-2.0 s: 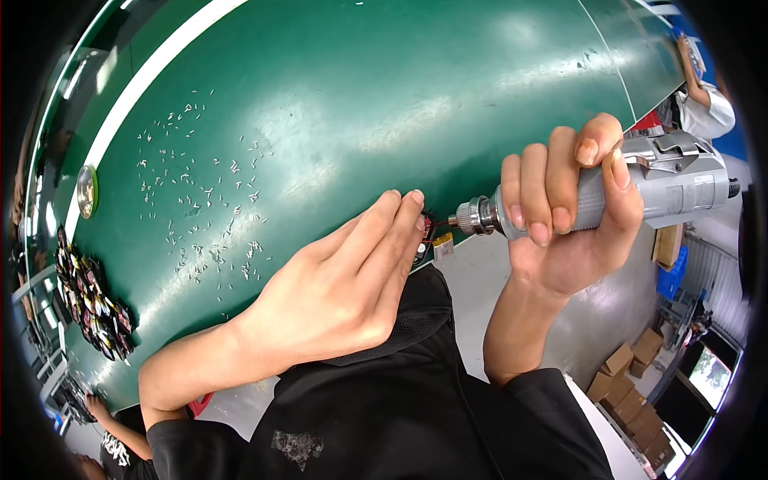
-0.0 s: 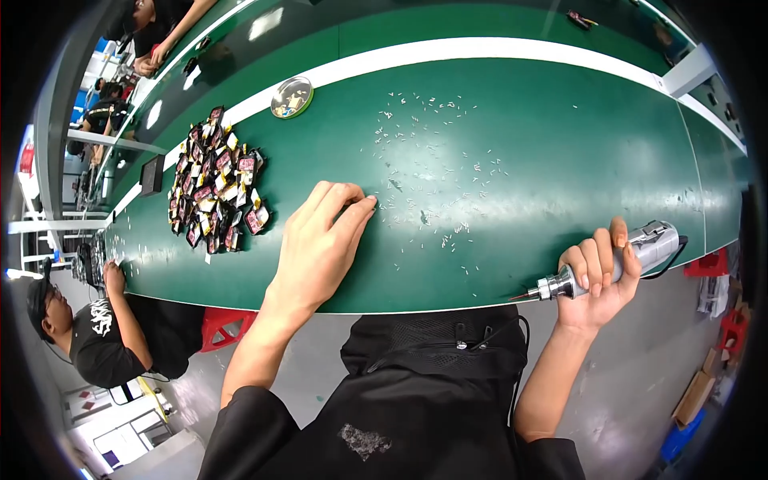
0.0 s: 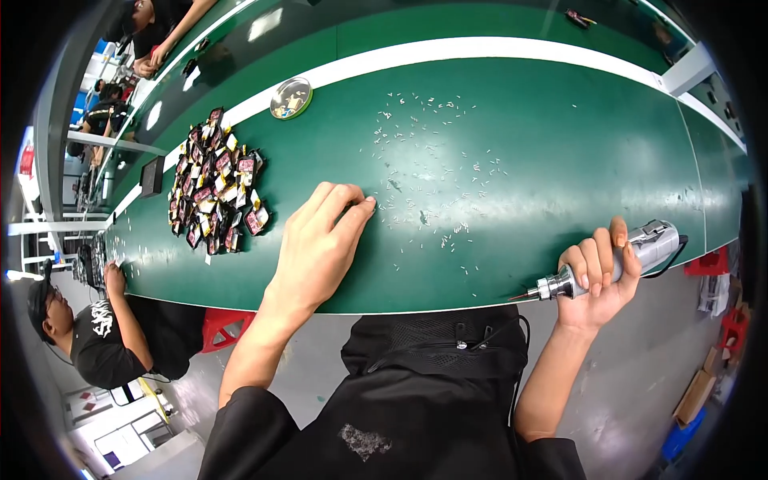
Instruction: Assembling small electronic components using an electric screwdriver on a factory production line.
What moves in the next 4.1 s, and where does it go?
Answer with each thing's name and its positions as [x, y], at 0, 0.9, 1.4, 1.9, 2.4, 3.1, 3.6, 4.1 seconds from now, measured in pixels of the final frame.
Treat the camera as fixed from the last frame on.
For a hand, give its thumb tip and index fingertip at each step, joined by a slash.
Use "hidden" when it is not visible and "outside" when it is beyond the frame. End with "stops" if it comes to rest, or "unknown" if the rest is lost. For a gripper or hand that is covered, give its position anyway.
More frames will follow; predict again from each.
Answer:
silver electric screwdriver: [610, 264] [614, 307] [614, 317] [617, 301] [635, 265] [637, 260] [629, 296] [601, 312]
small black and pink electronic component: hidden hidden hidden hidden [574, 3] [540, 19] [598, 223] [587, 248]
tiny silver screw: hidden [481, 321] [496, 315] [505, 300] [535, 269] [541, 278] [528, 326] [500, 340]
left hand: [362, 214]/[369, 203] [473, 306]/[471, 308] [486, 309]/[486, 317] [491, 293]/[493, 292] [496, 175]/[481, 177] [538, 30]/[533, 10] [532, 242]/[573, 217] [541, 248]/[560, 234]
right hand: [631, 243]/[623, 244] [668, 291]/[658, 283] [670, 305]/[662, 292] [665, 289]/[655, 279] [649, 250]/[642, 249] [639, 252]/[633, 249] [628, 292]/[619, 292] [590, 301]/[586, 298]

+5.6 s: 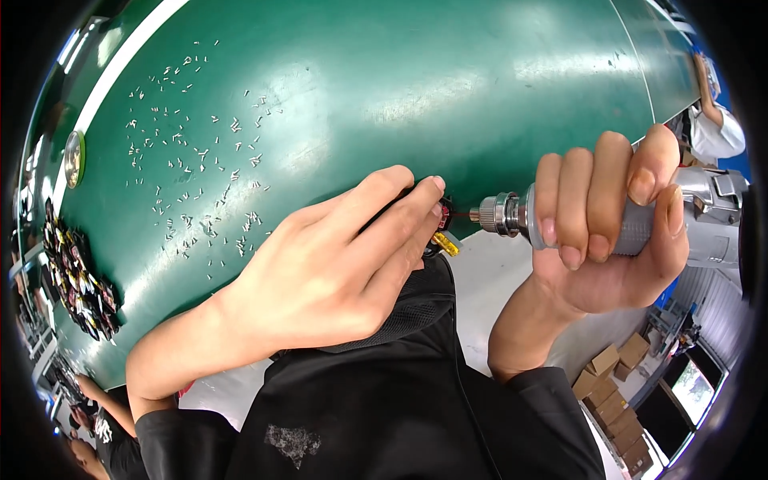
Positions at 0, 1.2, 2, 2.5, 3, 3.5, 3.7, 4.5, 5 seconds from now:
silver electric screwdriver: [624, 218] [557, 190] [530, 192] [514, 193] [533, 374] [533, 361] [528, 388] [580, 196] [562, 165]
tiny silver screw: hidden hidden hidden hidden [315, 347] [303, 366] [304, 366] [381, 236] [388, 239]
left hand: [395, 252]/[422, 203] [76, 301]/[52, 284] [133, 193]/[125, 175] [156, 246]/[151, 254] [284, 333]/[303, 334] [297, 341]/[318, 343] [308, 328]/[320, 335] [198, 126]/[191, 162] outside
right hand: [675, 194]/[641, 191] [589, 171]/[568, 166] unknown

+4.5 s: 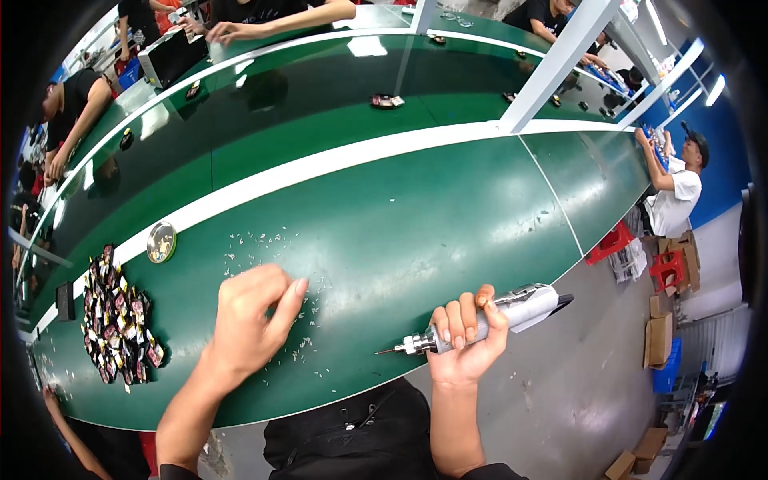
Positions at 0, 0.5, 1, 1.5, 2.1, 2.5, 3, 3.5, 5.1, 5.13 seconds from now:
silver electric screwdriver: [486, 322] [480, 308] [481, 308] [481, 313] [467, 361] [445, 373] [450, 364] [504, 321] [465, 315] [455, 314]
small black and pink electronic component: [386, 101] [379, 100] [362, 106] [348, 115] [402, 344] [402, 344] [409, 341] [406, 343] hidden hidden
tiny silver screw: [378, 353] [381, 356] [383, 354] [380, 358] [370, 414] [356, 421] [384, 385] [413, 342] hidden hidden
left hand: [295, 280]/[285, 296] [380, 115]/[364, 94] [346, 109]/[351, 99] [341, 127]/[348, 106] [371, 353]/[398, 326] [381, 343]/[392, 328] [382, 363]/[398, 339] [372, 364]/[393, 340] [108, 336]/[100, 304] [100, 338]/[92, 308]
right hand: [492, 299]/[484, 303] [482, 297]/[473, 300] [480, 295]/[472, 297] [479, 297]/[471, 299] [460, 352]/[451, 355] [428, 367]/[422, 365] [428, 364]/[423, 363] [534, 299]/[511, 300] [475, 301]/[472, 303] [468, 298]/[463, 301]

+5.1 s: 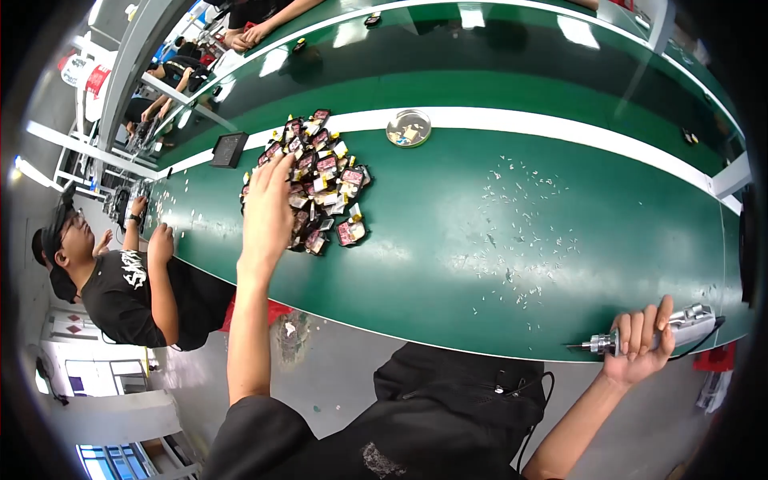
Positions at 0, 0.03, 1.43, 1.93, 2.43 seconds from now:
silver electric screwdriver: [654, 334] [648, 329] [641, 336] [646, 374] [641, 383]
tiny silver screw: hidden hidden [526, 301] [550, 360] [563, 357]
left hand: [297, 194]/[306, 160] [282, 193]/[289, 160] [511, 302]/[520, 299] [544, 347]/[545, 355] [550, 351]/[548, 355]
right hand: [668, 326]/[662, 327] [664, 321]/[658, 322] [656, 325]/[650, 324] [686, 369]/[681, 362] [678, 382]/[673, 370]

